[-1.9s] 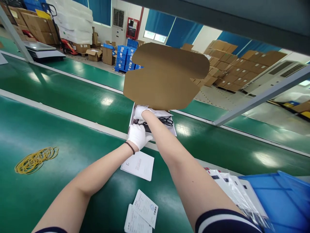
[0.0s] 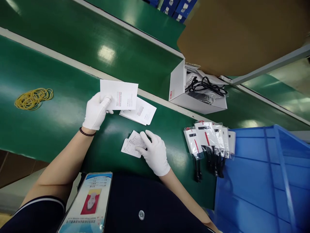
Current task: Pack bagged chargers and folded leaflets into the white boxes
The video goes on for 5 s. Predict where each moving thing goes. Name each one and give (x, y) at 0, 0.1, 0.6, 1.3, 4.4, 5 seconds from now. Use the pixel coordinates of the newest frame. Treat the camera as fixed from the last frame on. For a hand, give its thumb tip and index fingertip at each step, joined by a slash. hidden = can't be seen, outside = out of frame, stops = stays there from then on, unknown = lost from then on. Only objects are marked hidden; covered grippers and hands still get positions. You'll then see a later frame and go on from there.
bagged white charger: (193, 144) (193, 144) (193, 144) (192, 142) (188, 124) (187, 127)
folded white leaflet: (119, 95) (120, 95) (146, 123) (134, 104) hidden hidden
small printed card: (138, 140) (139, 144) (143, 129) (135, 114) hidden hidden
left hand: (110, 96)/(111, 98) (111, 96)/(112, 99) (142, 131)/(140, 129) (134, 114)/(133, 104) unknown
right hand: (138, 146)/(140, 134) (141, 144)/(141, 143) (150, 132)/(148, 130) (199, 143)/(190, 140) (183, 128)/(173, 122) (182, 133)/(172, 127)

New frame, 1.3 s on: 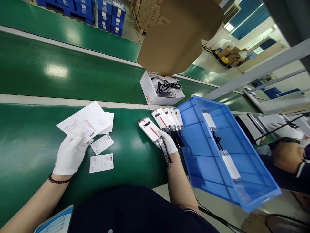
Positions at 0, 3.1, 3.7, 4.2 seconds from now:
bagged white charger: (152, 132) (142, 119) (141, 122) (138, 122)
folded white leaflet: (85, 121) hidden hidden (60, 114)
right hand: (157, 130)/(152, 130) (140, 124)/(132, 122) (139, 129)/(131, 127) (138, 125)/(131, 125)

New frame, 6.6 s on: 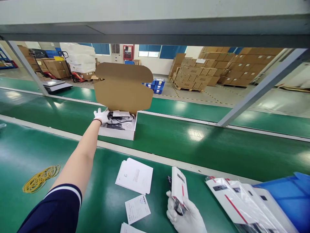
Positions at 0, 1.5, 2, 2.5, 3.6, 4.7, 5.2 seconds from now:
white box with brown lid: (120, 115) hidden hidden hidden (187, 171) stops
bagged white charger: (179, 190) (135, 124) (140, 128) (150, 127) hidden hidden hidden
folded white leaflet: (135, 175) (135, 175) (135, 175) (135, 175) (128, 181) (117, 168) (130, 173)
small printed card: (138, 208) (138, 208) (138, 208) (138, 208) (138, 208) (142, 188) (128, 189)
right hand: (182, 195)/(168, 192) (134, 119)/(135, 121) (136, 122)/(139, 123) (143, 131)/(146, 128) (140, 171)/(139, 170) (140, 186)/(138, 182) (113, 205)/(117, 189)

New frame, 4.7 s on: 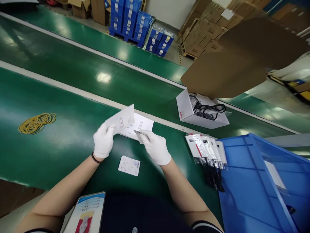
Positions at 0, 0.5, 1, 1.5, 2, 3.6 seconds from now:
folded white leaflet: (120, 120) (132, 125) (128, 131) (124, 133) (125, 134) (132, 138)
small printed card: (141, 136) (130, 136) (129, 138) (126, 141) (128, 140) (133, 132)
left hand: (111, 125)/(112, 122) (123, 134)/(125, 129) (123, 133)/(126, 129) (124, 133)/(127, 130) (125, 132)/(130, 129) (135, 139)/(136, 134)
right hand: (141, 134)/(138, 132) (119, 145)/(121, 135) (119, 149)/(124, 125) (123, 147)/(120, 126) (123, 149)/(121, 128) (134, 134)/(133, 133)

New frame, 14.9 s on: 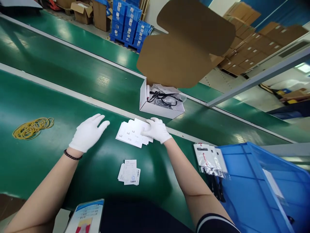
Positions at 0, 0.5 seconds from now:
left hand: (107, 122)/(104, 117) (121, 129)/(120, 128)
right hand: (141, 134)/(146, 122) (141, 141)/(140, 138)

